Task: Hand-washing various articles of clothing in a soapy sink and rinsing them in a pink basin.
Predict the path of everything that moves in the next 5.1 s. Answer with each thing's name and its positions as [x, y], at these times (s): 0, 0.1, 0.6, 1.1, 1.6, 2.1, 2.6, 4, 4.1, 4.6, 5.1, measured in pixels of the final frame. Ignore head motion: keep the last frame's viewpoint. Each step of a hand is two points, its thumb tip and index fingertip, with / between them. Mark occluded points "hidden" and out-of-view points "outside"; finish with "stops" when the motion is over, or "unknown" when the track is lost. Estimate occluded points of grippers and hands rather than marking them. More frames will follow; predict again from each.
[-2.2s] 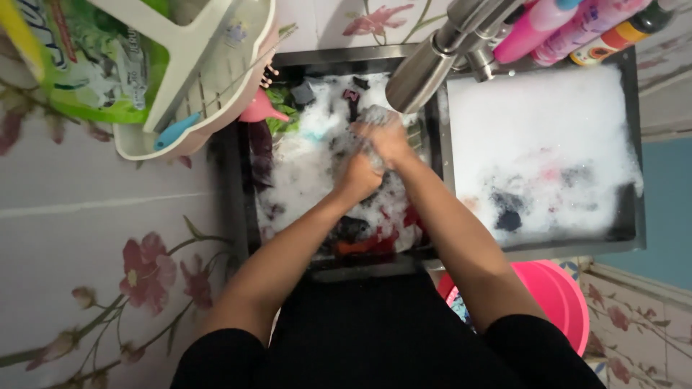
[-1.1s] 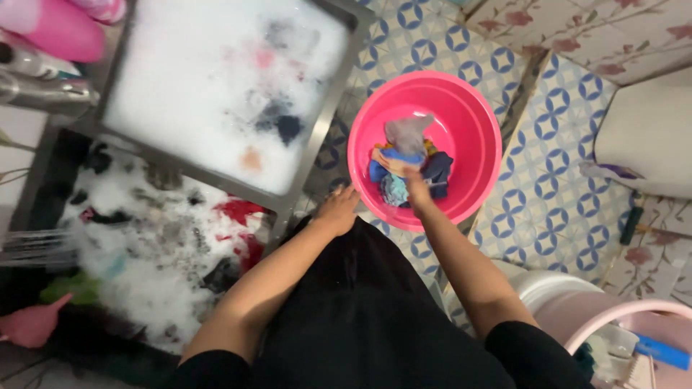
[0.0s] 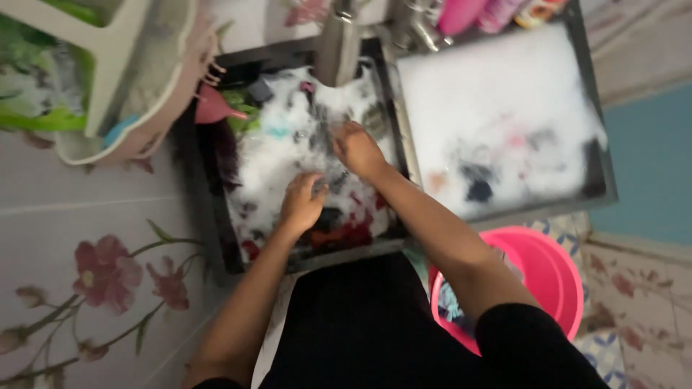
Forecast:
black garment with pink tag: [310, 97] [310, 97] [325, 159] [332, 162] [328, 142] [336, 155] [316, 174] [347, 160] [351, 161] [454, 273] [520, 291]
left hand: [325, 186]/[320, 173] [313, 186]/[310, 177] [315, 157]/[331, 162] [319, 155]/[325, 158] [319, 141]/[329, 146] [320, 135]/[323, 135] [316, 147]/[332, 153] [361, 186]/[356, 178] [364, 190]/[357, 185] [496, 282]/[514, 269] [479, 305]/[495, 282]
right hand: [334, 142]/[329, 132] [319, 136]/[323, 123] [318, 177]/[318, 176] [332, 165]/[335, 164] [336, 138]/[337, 136] [333, 143]/[337, 154] [326, 178]/[322, 168] [357, 150]/[346, 145] [364, 155]/[354, 147] [507, 269]/[502, 265] [502, 331]/[534, 320]

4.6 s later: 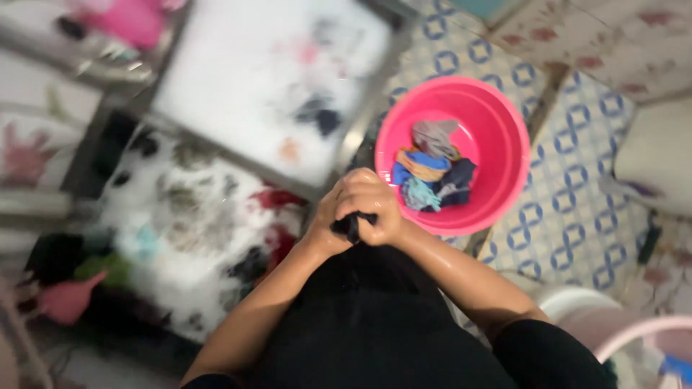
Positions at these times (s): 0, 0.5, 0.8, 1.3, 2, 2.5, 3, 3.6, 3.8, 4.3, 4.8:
black garment with pink tag: [351, 225] [453, 139] stops
olive striped and cream garment: hidden hidden hidden hidden [205, 178] [178, 219] [200, 216] [187, 225] [172, 218] [188, 227] [164, 232]
left hand: [369, 216]/[368, 195] [424, 197]/[422, 166] [389, 218]/[388, 190] [414, 179]/[405, 143] [201, 214]/[203, 207] [161, 214]/[175, 196] [187, 210]/[205, 195] [181, 210]/[199, 202] [179, 218]/[188, 206] [165, 216]/[168, 211] [180, 239]/[167, 208]
right hand: [349, 214]/[342, 215] [456, 200]/[474, 166] [451, 239]/[450, 225] [420, 168]/[413, 149] [202, 195]/[199, 186] [157, 214]/[144, 190] [177, 214]/[164, 201] [164, 243]/[150, 242] [155, 215]/[145, 209] [131, 224]/[138, 217] [107, 244]/[111, 234]

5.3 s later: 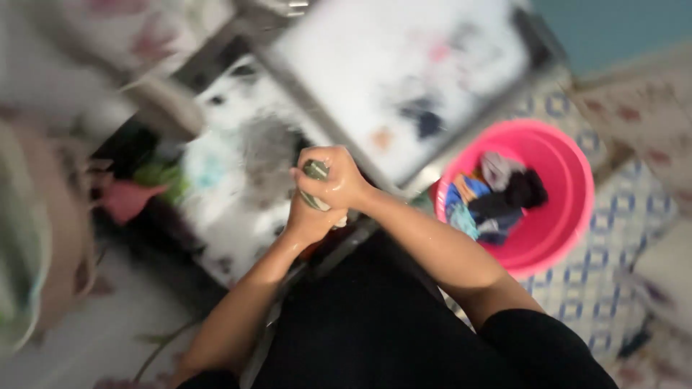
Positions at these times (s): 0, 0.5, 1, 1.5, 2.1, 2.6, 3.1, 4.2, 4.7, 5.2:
olive striped and cream garment: [318, 186] [481, 166] [466, 160] stops
black garment with white patch: hidden hidden hidden hidden [275, 146] [252, 149] [253, 177] [231, 147] [229, 142] [216, 132]
left hand: [345, 203]/[342, 192] [473, 182]/[456, 149] [443, 201]/[436, 181] [328, 117]/[327, 110] [264, 164]/[270, 166] [245, 147]/[265, 138] [247, 158]/[267, 152] [220, 142]/[238, 131] [185, 147]/[192, 132] [191, 138]/[226, 125]
right hand: [298, 175]/[306, 175] [519, 173]/[520, 169] [465, 200]/[469, 186] [331, 115]/[322, 106] [271, 149]/[267, 139] [226, 155]/[237, 148] [244, 189]/[239, 181] [226, 181]/[215, 184] [212, 141]/[191, 124] [160, 152]/[179, 143]

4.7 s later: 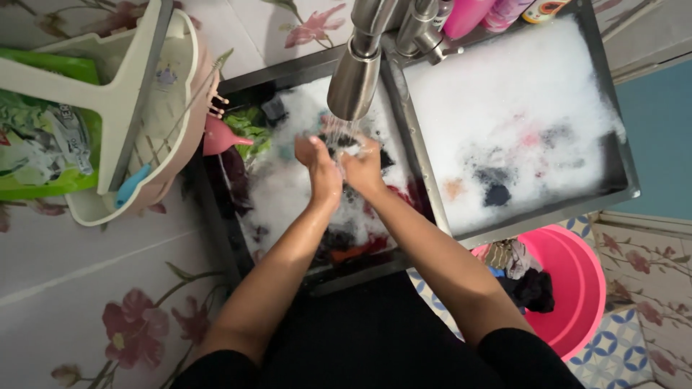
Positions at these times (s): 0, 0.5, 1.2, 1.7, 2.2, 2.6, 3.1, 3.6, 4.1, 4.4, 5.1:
black garment with white patch: [342, 151] [336, 138] [397, 186] [539, 268] [548, 274] stops
turquoise cloth: [288, 151] [288, 151] [288, 151] [288, 151] [288, 151] [288, 151] [288, 151] [319, 129] [338, 128] [344, 154] [333, 142]
left hand: [310, 139]/[310, 127] [306, 131]/[337, 134] [392, 166]/[404, 168] [530, 266]/[527, 242] [442, 287]/[452, 271] [519, 274]/[528, 258] [334, 181]/[339, 174] [317, 157]/[329, 161] [328, 138]/[347, 145] [327, 144]/[342, 147] [312, 133]/[324, 141]
right hand: [337, 146]/[329, 124] [308, 139]/[321, 137] [413, 176]/[403, 180] [559, 275]/[561, 273] [492, 296]/[489, 292] [534, 241]/[530, 235] [348, 112]/[341, 100] [334, 136]/[332, 134] [346, 142]/[345, 128] [335, 170]/[334, 171] [332, 129]/[335, 122]

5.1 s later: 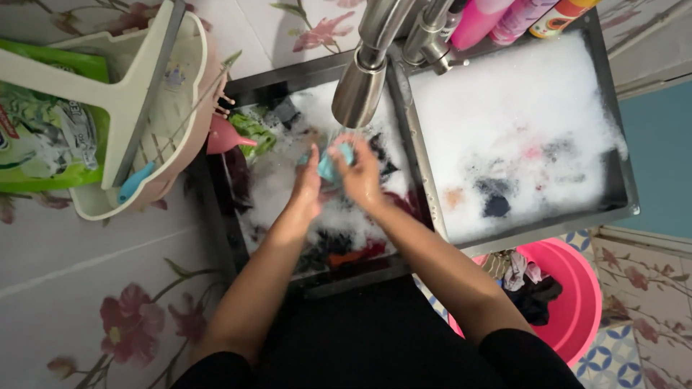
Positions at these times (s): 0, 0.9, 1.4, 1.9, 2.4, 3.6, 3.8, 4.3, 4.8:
turquoise cloth: [334, 161] [340, 165] [333, 143] [346, 147] [466, 238] [524, 277] [524, 277] hidden hidden
left hand: [313, 151]/[325, 159] [321, 153]/[335, 153] [310, 140]/[325, 128] [328, 161]/[335, 159] [464, 208]/[467, 203] [450, 287]/[454, 269] [483, 291]/[492, 276] [406, 204]/[407, 185] [322, 191]/[321, 185]
right hand: [334, 151]/[336, 144] [339, 149]/[352, 132] [326, 147]/[323, 123] [336, 142]/[334, 153] [469, 252]/[498, 229] [469, 306]/[475, 294] [506, 288]/[507, 277] [412, 190]/[407, 181] [326, 157]/[335, 148]

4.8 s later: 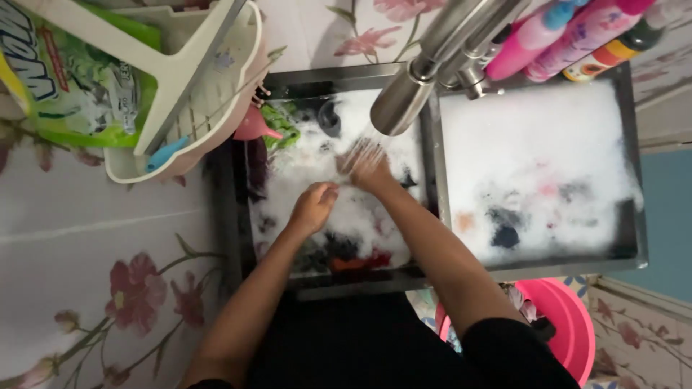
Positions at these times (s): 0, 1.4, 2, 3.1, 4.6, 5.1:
blue and tan garment: [355, 162] [371, 175] [367, 164] [374, 179] [401, 176] [552, 345]
left hand: [335, 193]/[334, 187] [352, 155]/[371, 154] [346, 152]/[371, 165] [362, 144]/[375, 158] [412, 196]/[408, 177] [529, 342]/[564, 313]
right hand: [344, 160]/[353, 153] [400, 156]/[390, 159] [360, 165]/[365, 168] [364, 191]/[372, 167] [394, 163]/[398, 166] [540, 357]/[568, 343]

